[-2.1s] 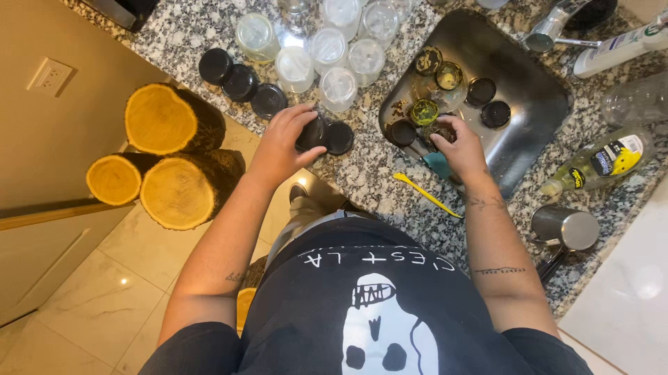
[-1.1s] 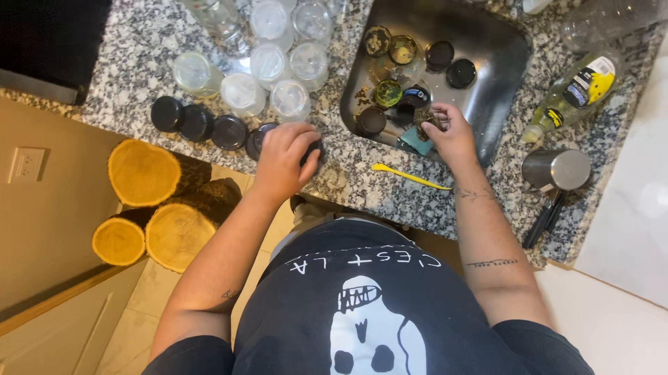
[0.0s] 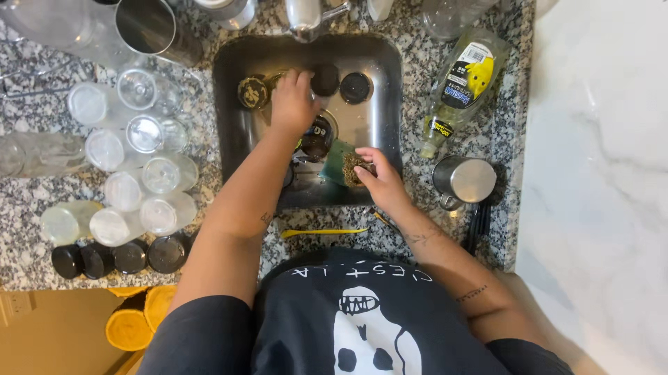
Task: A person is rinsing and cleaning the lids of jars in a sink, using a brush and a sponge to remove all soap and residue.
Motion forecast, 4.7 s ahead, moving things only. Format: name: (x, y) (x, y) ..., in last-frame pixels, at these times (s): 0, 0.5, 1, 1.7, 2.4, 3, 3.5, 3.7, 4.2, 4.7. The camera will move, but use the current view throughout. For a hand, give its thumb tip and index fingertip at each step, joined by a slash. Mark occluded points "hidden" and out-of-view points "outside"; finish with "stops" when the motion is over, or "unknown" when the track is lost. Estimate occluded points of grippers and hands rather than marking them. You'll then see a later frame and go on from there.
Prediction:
black jar lid: (325, 80) (329, 75) (302, 107) (303, 112) (317, 119) (309, 113) (286, 107) (303, 125) (304, 143) (290, 141)
metal wool scrubber: (357, 168) (362, 167) (337, 42) (338, 47) hidden hidden (313, 99) (312, 126) (304, 141) (294, 158)
chrome faucet: (304, 16) (304, 16) (304, 16) outside (342, 7) (342, 6) hidden hidden hidden hidden
left hand: (318, 103)/(308, 77) (338, 87)/(324, 54) (283, 104)/(314, 92) (283, 107)/(313, 98) (297, 113)/(327, 111) (293, 109)/(315, 109) (271, 112)/(287, 84) (286, 114)/(305, 97) (295, 131)/(318, 134) (280, 119)/(303, 116)
right hand: (355, 169)/(356, 151) (370, 170)/(360, 154) (342, 15)/outside (337, 28)/(330, 19) (337, 24)/(336, 30) (342, 23)/(349, 19) (324, 96)/(320, 85) (300, 137)/(308, 114) (302, 166)/(290, 157) (282, 157)/(269, 147)

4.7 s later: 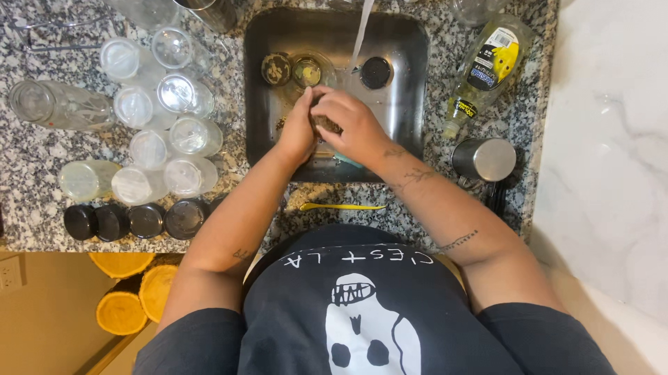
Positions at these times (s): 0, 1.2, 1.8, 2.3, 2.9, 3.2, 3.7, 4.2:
black jar lid: (317, 112) (314, 115) (314, 110) (322, 111) (327, 103) (344, 75) (337, 87) (335, 85)
metal wool scrubber: (327, 123) (325, 127) (324, 123) (330, 127) (334, 115) (382, 95) (370, 99) (338, 104)
left hand: (310, 89)/(332, 89) (297, 96)/(323, 100) (309, 90)/(330, 95) (311, 88)/(332, 95) (308, 79)/(329, 77) (331, 51)/(355, 54) (329, 65)/(349, 61) (326, 67)/(342, 65)
right hand: (314, 122)/(303, 109) (314, 125)/(303, 116) (313, 122)/(303, 114) (337, 121)/(328, 117) (337, 117)/(336, 111) (375, 95)/(378, 81) (360, 104)/(376, 83) (328, 115)/(327, 98)

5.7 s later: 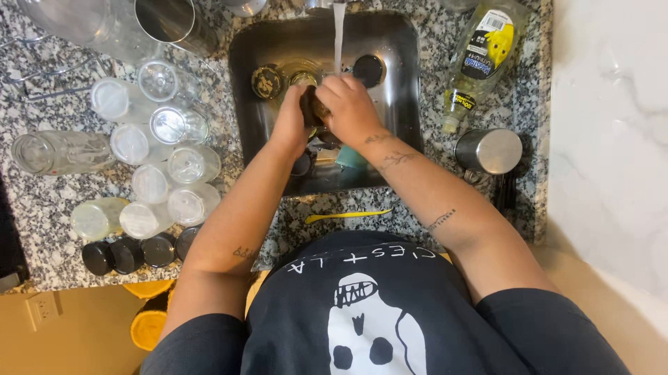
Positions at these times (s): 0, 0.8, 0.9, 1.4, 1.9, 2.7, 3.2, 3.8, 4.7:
black jar lid: (310, 106) (304, 122) (310, 120) (312, 136) (306, 124) (334, 106) (332, 102) (348, 84) (339, 103)
metal wool scrubber: (320, 107) hidden hidden hidden (338, 128) (355, 94) (344, 114) (397, 102) (361, 94)
left hand: (306, 87)/(319, 90) (293, 92)/(310, 111) (299, 91)/(308, 102) (300, 123)/(303, 118) (281, 104)/(311, 96) (312, 89)/(335, 89) (310, 88)/(339, 85) (328, 59)/(363, 59) (368, 122)/(347, 76)
right hand: (330, 111)/(320, 95) (310, 111)/(306, 113) (320, 122)/(309, 109) (307, 137)/(310, 134) (331, 128)/(325, 111) (342, 93)/(351, 81) (332, 117)/(329, 108) (392, 98)/(392, 96) (348, 90)/(359, 78)

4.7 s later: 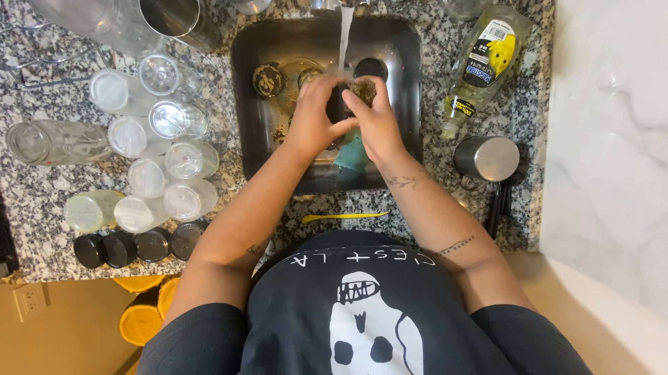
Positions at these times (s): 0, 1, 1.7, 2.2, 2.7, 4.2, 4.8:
black jar lid: (338, 103) (327, 125) (329, 130) (326, 132) (329, 130) (336, 131) (322, 110)
metal wool scrubber: (360, 95) (351, 130) (351, 134) (347, 138) (351, 134) (359, 127) (358, 74)
left hand: (366, 123)/(347, 76) (344, 141)/(339, 105) (347, 150)/(341, 113) (350, 158)/(344, 115) (354, 157)/(346, 114) (348, 153)/(345, 117) (310, 87)/(334, 89)
right hand: (348, 90)/(359, 78) (333, 131)/(335, 126) (335, 136)/(337, 132) (329, 139)/(331, 135) (334, 137)/(335, 133) (344, 123)/(344, 123) (344, 71)/(348, 55)

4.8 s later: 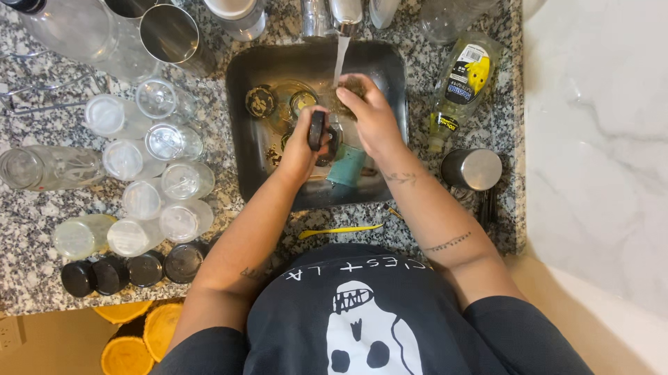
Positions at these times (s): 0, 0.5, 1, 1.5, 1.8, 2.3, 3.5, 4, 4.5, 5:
black jar lid: (316, 130) (331, 109) (328, 123) (321, 120) (327, 128) (321, 136) (308, 96) (314, 120) stops
metal wool scrubber: (350, 96) (356, 119) (341, 122) (340, 130) (343, 124) (337, 148) (332, 88) (323, 136) (338, 115) (356, 115)
left hand: (305, 108)/(327, 110) (332, 76)/(337, 86) (320, 100)/(325, 109) (305, 102)/(310, 114) (322, 103)/(326, 111) (308, 104)/(318, 115) (294, 85)/(309, 77) (301, 100)/(326, 95) (297, 109)/(323, 99) (295, 106)/(318, 99)
right hand: (337, 94)/(340, 79) (341, 119)/(350, 104) (329, 115)/(329, 106) (328, 123)/(326, 116) (329, 116)/(327, 110) (324, 140)/(322, 135) (324, 84)/(321, 75) (306, 132)/(306, 120) (322, 112)/(324, 108) (354, 95)/(355, 96)

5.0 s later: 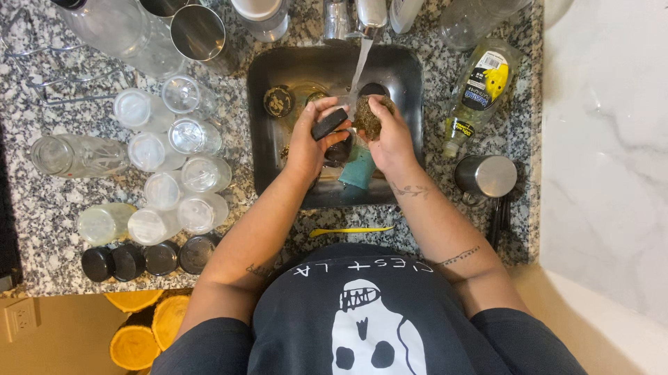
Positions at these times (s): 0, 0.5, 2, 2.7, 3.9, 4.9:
black jar lid: (330, 123) (319, 116) (328, 132) (348, 122) (310, 124) (318, 129)
metal wool scrubber: (372, 117) (353, 122) (334, 142) (376, 145) hidden hidden
green sponge: (358, 171) (358, 171) (358, 171) (358, 171) (360, 143) (335, 135)
left hand: (312, 106)/(335, 100) (288, 93)/(316, 100) (320, 108)/(329, 109) (337, 101)/(362, 111) (298, 105)/(317, 100) (300, 113)/(318, 107)
right hand: (371, 97)/(372, 98) (334, 127)/(349, 103) (330, 147)/(323, 133) (371, 147)/(372, 137) (352, 148)/(368, 133) (326, 132)/(331, 117)

